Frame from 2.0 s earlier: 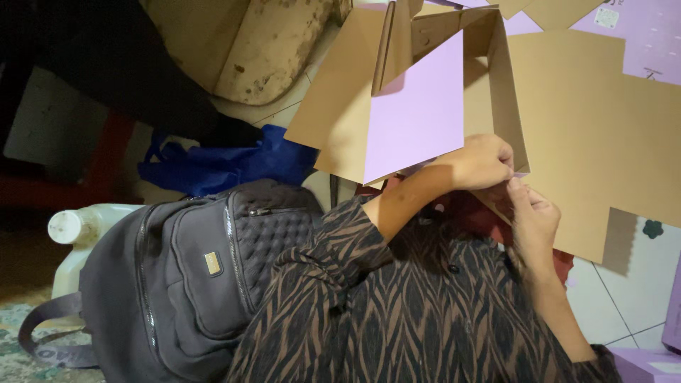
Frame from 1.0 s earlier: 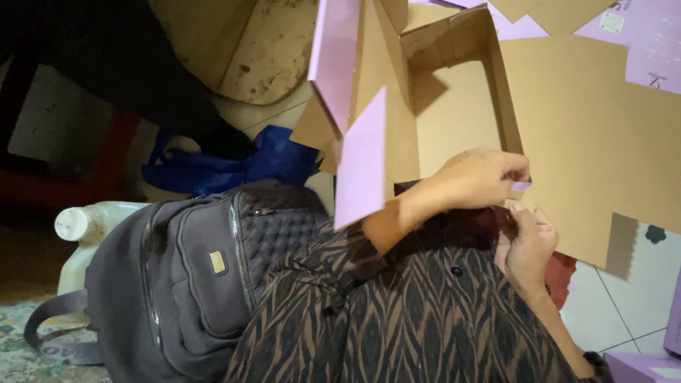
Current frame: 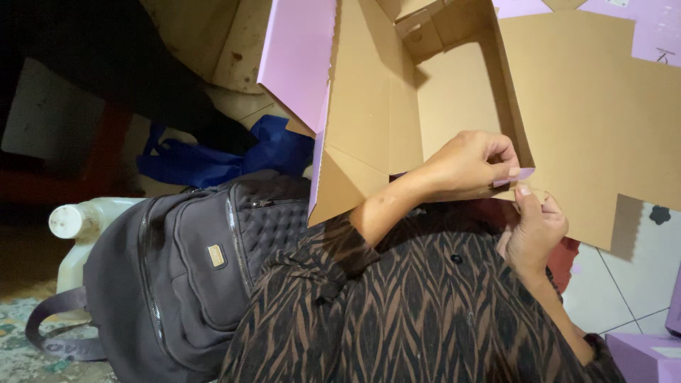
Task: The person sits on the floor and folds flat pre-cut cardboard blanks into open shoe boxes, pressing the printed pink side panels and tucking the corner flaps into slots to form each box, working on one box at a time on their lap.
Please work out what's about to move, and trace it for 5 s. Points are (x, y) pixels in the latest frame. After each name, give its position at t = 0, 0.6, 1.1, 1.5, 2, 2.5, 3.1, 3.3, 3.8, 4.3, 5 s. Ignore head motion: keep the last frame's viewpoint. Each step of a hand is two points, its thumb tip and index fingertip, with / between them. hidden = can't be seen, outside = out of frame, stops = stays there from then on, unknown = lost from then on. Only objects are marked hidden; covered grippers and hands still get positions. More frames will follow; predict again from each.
pink and brown cardboard shoe box: (415, 106) (415, 109) (420, 108) (416, 111) (417, 116) (413, 110) (572, 119) (581, 119) (570, 102) (557, 93) (475, 71)
left hand: (515, 171)/(506, 172) (515, 178)/(510, 173) (515, 181)/(515, 178) (514, 184)/(516, 182) (515, 191)/(519, 187) (497, 206)/(522, 196) (493, 239)/(518, 246) (500, 248)/(521, 249) (489, 248)/(520, 249) (479, 220)/(509, 228) (453, 225)/(490, 210)
right hand: (525, 189)/(520, 195) (518, 191)/(513, 192) (518, 194)/(511, 195) (519, 194)/(514, 191) (518, 201)/(515, 199) (548, 207)/(539, 209) (535, 248)/(524, 250) (516, 248)/(519, 249) (503, 252)/(509, 250) (517, 220)/(506, 211) (492, 187)/(501, 168)

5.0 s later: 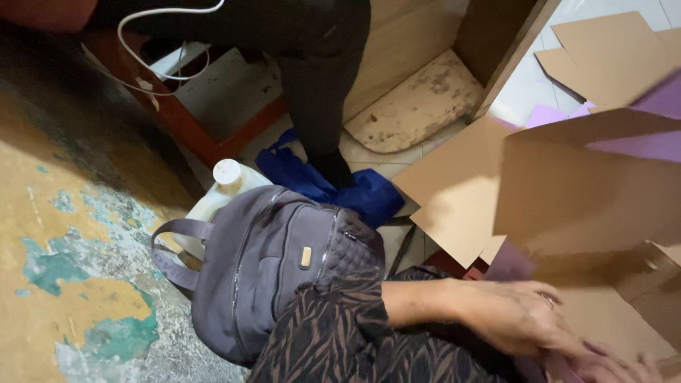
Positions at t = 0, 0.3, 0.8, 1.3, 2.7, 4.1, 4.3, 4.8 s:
pink and brown cardboard shoe box: (596, 245) (593, 254) (597, 282) (603, 307) (590, 296) (602, 272) stops
left hand: (539, 359)/(584, 364) outside outside/(647, 375) (624, 381)/(632, 355) outside/(625, 369) (535, 319)/(514, 326) (524, 317)/(512, 321) (523, 319)/(514, 324)
right hand: (566, 344)/(580, 332) (592, 340)/(611, 324) outside outside outside (524, 340)/(540, 339) (530, 346)/(538, 336) (535, 332)/(535, 327)

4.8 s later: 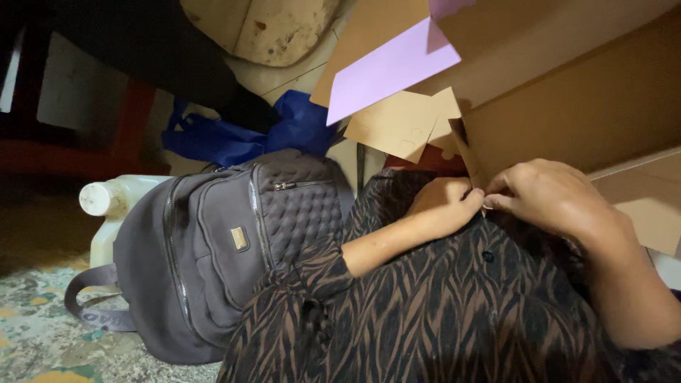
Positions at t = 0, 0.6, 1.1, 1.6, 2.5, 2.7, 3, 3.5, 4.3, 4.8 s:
pink and brown cardboard shoe box: (553, 90) (555, 87) (544, 82) (545, 78) (567, 153) (554, 166) (543, 167) (546, 134) (483, 108) (523, 117)
left hand: (480, 190)/(476, 197) (480, 187)/(471, 197) (475, 181)/(466, 203) (480, 177)/(476, 197) (450, 184)/(427, 66) (459, 210)/(447, 64) (447, 168)/(462, 85) (478, 225)/(515, 190) (513, 242)/(512, 232) (498, 237)/(510, 228)
right hand: (493, 202)/(495, 194) (487, 194)/(491, 187) (480, 199)/(495, 194) (477, 208)/(494, 197) (597, 270)/(589, 258) (593, 275)/(585, 264) (607, 273)/(593, 262) (615, 270)/(606, 260) (529, 249)/(532, 233) (509, 242)/(522, 234)

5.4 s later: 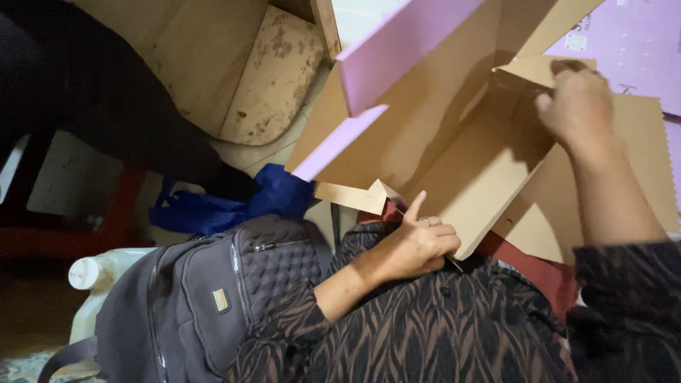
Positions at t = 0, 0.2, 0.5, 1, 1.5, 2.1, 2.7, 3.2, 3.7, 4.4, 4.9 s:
pink and brown cardboard shoe box: (458, 133) (458, 128) (460, 124) (457, 122) (455, 123) (458, 122) (452, 126) (448, 126) (417, 147) (450, 155) (465, 161)
left hand: (438, 255)/(445, 252) (441, 255)/(449, 250) (442, 255)/(448, 249) (440, 257)/(444, 249) (440, 257)/(444, 248) (439, 255)/(445, 243) (434, 251)/(438, 241) (432, 236)/(438, 229) (467, 187)/(470, 173) (478, 233)/(488, 226) (443, 229)/(453, 218)
right hand: (545, 98)/(555, 78) (522, 85)/(519, 80) (518, 86)/(523, 83) (512, 90)/(515, 92) (512, 90)/(514, 92) (509, 90)/(515, 91) (498, 91)/(505, 88) (507, 85)/(515, 71) (498, 209)/(523, 182) (483, 245)/(500, 215) (508, 248)/(527, 249)

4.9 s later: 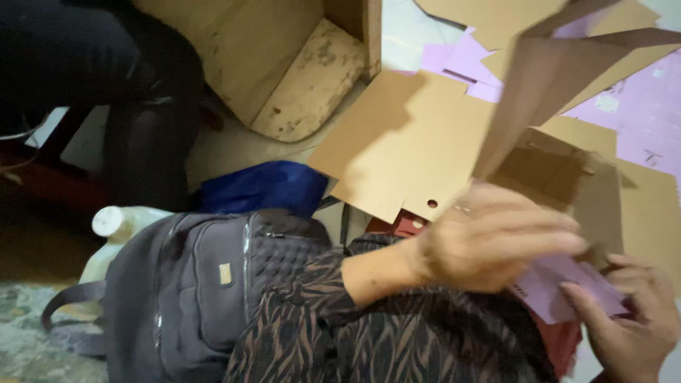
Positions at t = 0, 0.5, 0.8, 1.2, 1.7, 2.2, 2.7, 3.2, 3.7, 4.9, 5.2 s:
pink and brown cardboard shoe box: (548, 170) (505, 182) (478, 170) (482, 165) (473, 167) (470, 166) (463, 168) (465, 167) (494, 176) (470, 167) (473, 165)
left hand: (525, 241)/(557, 223) (421, 138)/(420, 111) (380, 113)/(398, 109) (393, 102)/(397, 102) (425, 129)/(395, 98) (410, 117)/(376, 75) (404, 112)/(398, 74) (395, 130)/(394, 113) (427, 179)/(436, 171) (466, 224)/(467, 218) (489, 224)/(492, 214)
right hand: (569, 289)/(596, 295) (525, 302)/(553, 303) (504, 285)/(533, 288) (481, 288)/(505, 287) (457, 280)/(480, 281) (460, 283)/(482, 284) (457, 282)/(480, 283) (453, 279)/(473, 280) (512, 285)/(537, 290) (500, 254)/(496, 250) (500, 251)/(500, 247)

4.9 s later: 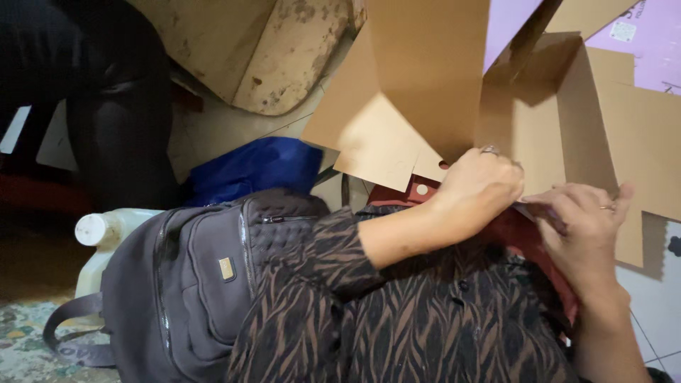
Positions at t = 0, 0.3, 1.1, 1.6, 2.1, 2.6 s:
pink and brown cardboard shoe box: (500, 117) (501, 115) (498, 114) (493, 112) (477, 108) (462, 113)
left hand: (500, 184)/(500, 178) (521, 180)/(524, 169) (540, 171)/(530, 162) (536, 164)/(524, 160) (523, 160)/(518, 161) (516, 161)/(513, 164)
right hand: (536, 212)/(533, 208) (538, 210)/(539, 205) (555, 185)/(557, 191) (535, 183)/(532, 193) (522, 184)/(526, 195) (510, 185)/(524, 191)

